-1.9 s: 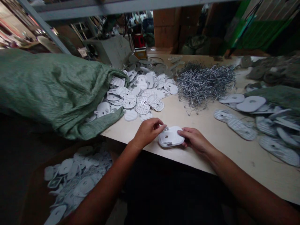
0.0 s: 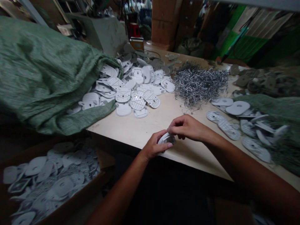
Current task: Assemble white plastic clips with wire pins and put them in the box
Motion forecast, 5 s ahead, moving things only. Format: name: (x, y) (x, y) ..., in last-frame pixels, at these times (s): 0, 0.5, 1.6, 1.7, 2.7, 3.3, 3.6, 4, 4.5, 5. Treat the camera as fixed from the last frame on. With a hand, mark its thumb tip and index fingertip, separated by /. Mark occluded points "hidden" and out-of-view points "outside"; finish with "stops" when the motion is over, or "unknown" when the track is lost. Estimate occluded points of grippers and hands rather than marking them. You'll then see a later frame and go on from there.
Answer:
white ribbed plastic clip half: (165, 140) (168, 139) (175, 144) (175, 144) (157, 144) (136, 154) (139, 162) (142, 171) (142, 189) (149, 181)
white oval plastic clip half: (229, 130) (229, 130) (229, 130) (229, 130) (229, 130) (237, 126) (238, 132) (225, 140) (211, 148) (206, 139)
left hand: (173, 146)/(174, 138) (176, 148)/(178, 138) (184, 154)/(184, 140) (184, 154)/(183, 141) (159, 138)/(166, 132) (129, 142)/(140, 137) (132, 150)/(145, 143) (137, 156)/(151, 150) (136, 172)/(152, 162) (146, 164)/(156, 155)
right hand: (169, 132)/(170, 135) (174, 133)/(175, 135) (184, 137)/(182, 138) (184, 138)/(183, 138) (215, 118)/(210, 117) (229, 133)/(230, 122) (231, 132)/(225, 122) (216, 136)/(205, 125) (199, 132)/(187, 129) (189, 139)/(196, 119)

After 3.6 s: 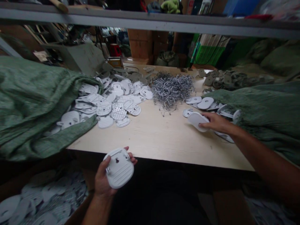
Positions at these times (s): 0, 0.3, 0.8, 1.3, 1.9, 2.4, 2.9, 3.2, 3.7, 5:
white ribbed plastic clip half: (119, 167) (122, 175) (120, 191) (128, 183) (140, 161) (144, 140) (144, 130) (143, 130) (133, 131) (132, 130)
white oval plastic clip half: (199, 122) (187, 131) (179, 140) (174, 133) (169, 135) (166, 125) (158, 118) (155, 119) (142, 119) (141, 121)
left hand: (111, 157)/(126, 149) (114, 161)/(130, 154) (111, 174)/(130, 164) (121, 165)/(135, 157) (131, 142)/(143, 139) (137, 126)/(145, 127) (138, 118)/(145, 119) (139, 120)/(144, 119) (125, 120)/(134, 120) (125, 121)/(134, 118)
right hand: (200, 124)/(196, 117) (188, 130)/(180, 123) (176, 130)/(166, 130) (169, 138)/(172, 118) (165, 143)/(164, 121) (163, 138)/(160, 122) (158, 132)/(156, 121) (153, 134)/(154, 120) (139, 140)/(142, 121) (139, 143)/(139, 120)

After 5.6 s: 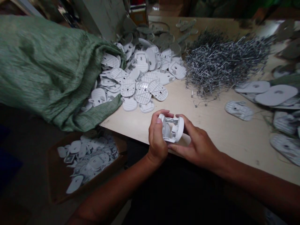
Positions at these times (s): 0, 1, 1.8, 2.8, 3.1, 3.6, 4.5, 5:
white ribbed plastic clip half: (165, 128) (163, 126) (179, 123) (182, 125) stops
white oval plastic clip half: (179, 129) (168, 119) (182, 116) (182, 116) (182, 116) (182, 116) (183, 116) (184, 116)
bent wire pin: hidden hidden (199, 116) (184, 132) (184, 131) (184, 130) (183, 128) (183, 128)
left hand: (159, 118)/(168, 113) (163, 120)/(161, 112) (179, 128)/(175, 117) (183, 137)/(180, 142) (183, 135)/(181, 140) (182, 134)/(177, 134) (180, 130)/(173, 120) (177, 127)/(181, 118)
right hand: (170, 146)/(174, 117) (192, 118)/(191, 105) (205, 115)/(207, 113) (189, 136)/(188, 133) (188, 133)/(188, 131) (187, 132)/(189, 131) (188, 127)/(192, 127) (189, 127)/(193, 123)

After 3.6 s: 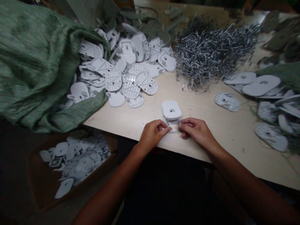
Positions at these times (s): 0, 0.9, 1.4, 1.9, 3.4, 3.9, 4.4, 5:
white ribbed plastic clip half: (117, 99) (117, 99) (117, 99) (117, 99) (117, 99) (117, 99) (117, 99) (117, 112)
left hand: (172, 128)/(167, 129) (170, 125)/(163, 115) (167, 122)/(170, 112) (165, 118)/(169, 112) (102, 167)/(97, 164) (110, 158)/(110, 156) (106, 105)/(105, 105) (111, 109)/(108, 114)
right hand: (176, 126)/(179, 125) (178, 121)/(182, 120) (179, 121)/(183, 116) (181, 119)/(180, 110) (177, 120)/(179, 113) (176, 118)/(178, 112) stops

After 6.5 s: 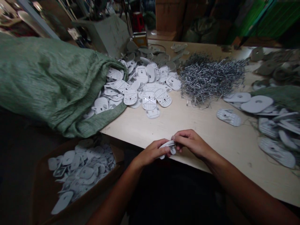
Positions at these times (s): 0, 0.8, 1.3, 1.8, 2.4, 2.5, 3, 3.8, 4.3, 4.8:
white ribbed plastic clip half: (167, 148) (166, 148) (166, 148) (166, 148) (147, 140) (148, 140) (152, 139) (155, 138) (155, 136) (155, 139)
white oval plastic clip half: (229, 117) (229, 117) (229, 117) (229, 117) (225, 115) (223, 116) (204, 125) (183, 132) (171, 135) (167, 137)
left hand: (172, 149)/(174, 149) (171, 151)/(172, 148) (171, 151)/(172, 148) (170, 151)/(173, 149) (142, 128)/(156, 129) (142, 127)/(155, 128) (148, 126)/(159, 123) (150, 128)/(159, 123) (156, 130)/(157, 122) (146, 127)/(158, 122)
right hand: (171, 138)/(173, 145) (173, 141)/(172, 144) (173, 141)/(172, 144) (174, 143)/(171, 144) (227, 121)/(226, 116) (225, 122)/(221, 118) (213, 122)/(211, 122) (181, 141)/(180, 121) (164, 146)/(168, 122) (161, 154)/(167, 124)

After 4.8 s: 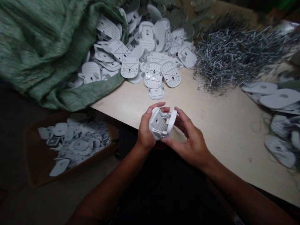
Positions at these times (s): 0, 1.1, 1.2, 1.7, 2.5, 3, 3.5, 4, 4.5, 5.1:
white ribbed plastic clip half: (157, 123) (162, 123) (161, 122) (159, 120) (170, 120) stops
white oval plastic clip half: (171, 122) (177, 124) (175, 123) (165, 113) (175, 113) stops
bent wire pin: hidden hidden hidden hidden hidden hidden (227, 91) (223, 92) (203, 127) (179, 149)
left hand: (149, 107)/(163, 104) (157, 113)/(166, 108) (158, 111)/(166, 106) (162, 114)/(157, 104) (158, 116)/(155, 109) (157, 115)/(153, 111) (154, 116)/(153, 114) (155, 117)/(156, 115) (169, 129)/(167, 123) (180, 152)/(174, 146)
right hand: (163, 141)/(175, 107) (165, 145)/(178, 109) (165, 144)/(177, 107) (174, 121)/(167, 106) (221, 84)/(220, 88) (241, 80)/(237, 82) (248, 86)/(243, 89) (241, 87)/(237, 88) (210, 133)/(204, 130) (188, 159)/(183, 154)

